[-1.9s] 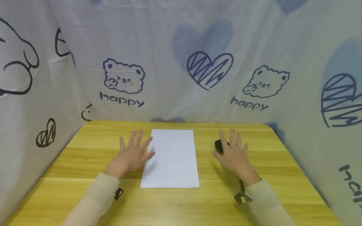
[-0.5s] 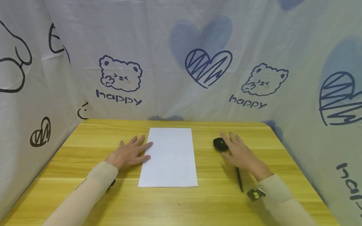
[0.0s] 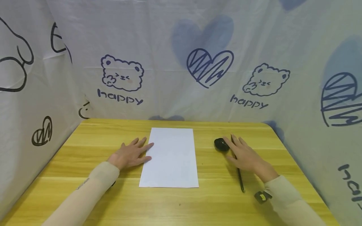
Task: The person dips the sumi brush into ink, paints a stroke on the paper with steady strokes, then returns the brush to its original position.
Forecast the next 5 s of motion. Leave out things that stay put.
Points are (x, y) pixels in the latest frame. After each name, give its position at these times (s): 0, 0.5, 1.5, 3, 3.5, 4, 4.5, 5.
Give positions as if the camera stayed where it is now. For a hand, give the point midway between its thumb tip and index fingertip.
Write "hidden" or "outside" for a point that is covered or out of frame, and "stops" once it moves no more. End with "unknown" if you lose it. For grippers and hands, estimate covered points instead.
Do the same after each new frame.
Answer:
black sumi brush: (238, 164) (238, 164) (238, 164) (237, 157) (232, 151) (229, 142) (232, 137) (232, 131)
right hand: (221, 144) (227, 149) (231, 155) (231, 150) (229, 147) (227, 141) (226, 137) (229, 134)

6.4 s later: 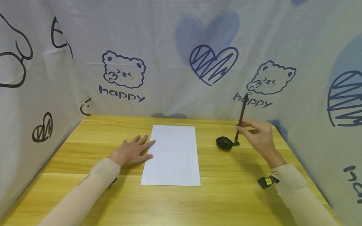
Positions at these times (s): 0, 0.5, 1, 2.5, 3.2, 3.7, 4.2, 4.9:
black sumi brush: (240, 120) (241, 118) (240, 118) (235, 122) (234, 123) (238, 121) (243, 120) (248, 121)
right hand: (233, 125) (233, 123) (232, 121) (226, 127) (226, 128) (228, 128) (232, 125) (237, 126)

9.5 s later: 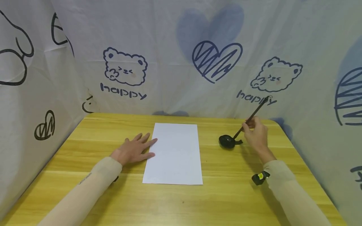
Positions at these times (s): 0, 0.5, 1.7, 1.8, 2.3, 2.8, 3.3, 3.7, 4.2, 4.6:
black sumi brush: (249, 119) (250, 119) (249, 119) (249, 119) (248, 118) (236, 112) (210, 112) (198, 112) (188, 114) (180, 116)
right hand: (240, 122) (242, 121) (240, 122) (240, 122) (239, 121) (226, 117) (202, 117) (191, 117) (182, 119) (174, 122)

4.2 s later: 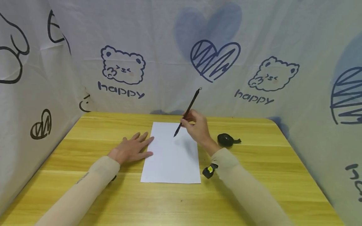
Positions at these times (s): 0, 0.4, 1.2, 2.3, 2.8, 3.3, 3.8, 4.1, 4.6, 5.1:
black sumi brush: (187, 113) (178, 115) (171, 120) (171, 123) (172, 122) (174, 122) (175, 122) (176, 122) (178, 122) (180, 122)
right hand: (180, 118) (172, 121) (167, 125) (167, 128) (168, 127) (169, 127) (170, 127) (172, 126) (174, 126) (176, 126)

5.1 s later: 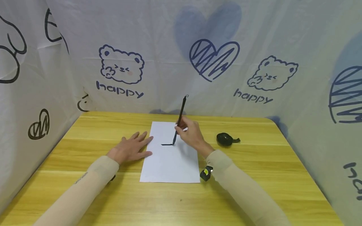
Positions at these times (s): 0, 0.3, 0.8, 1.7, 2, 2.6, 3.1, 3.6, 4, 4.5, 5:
black sumi brush: (179, 121) (181, 121) (183, 121) (185, 121) (185, 121) (186, 120) (187, 117) (194, 112) (203, 110) (210, 109) (224, 109)
right hand: (175, 125) (176, 125) (178, 125) (181, 125) (181, 125) (181, 125) (182, 123) (187, 118) (194, 117) (201, 116) (214, 115)

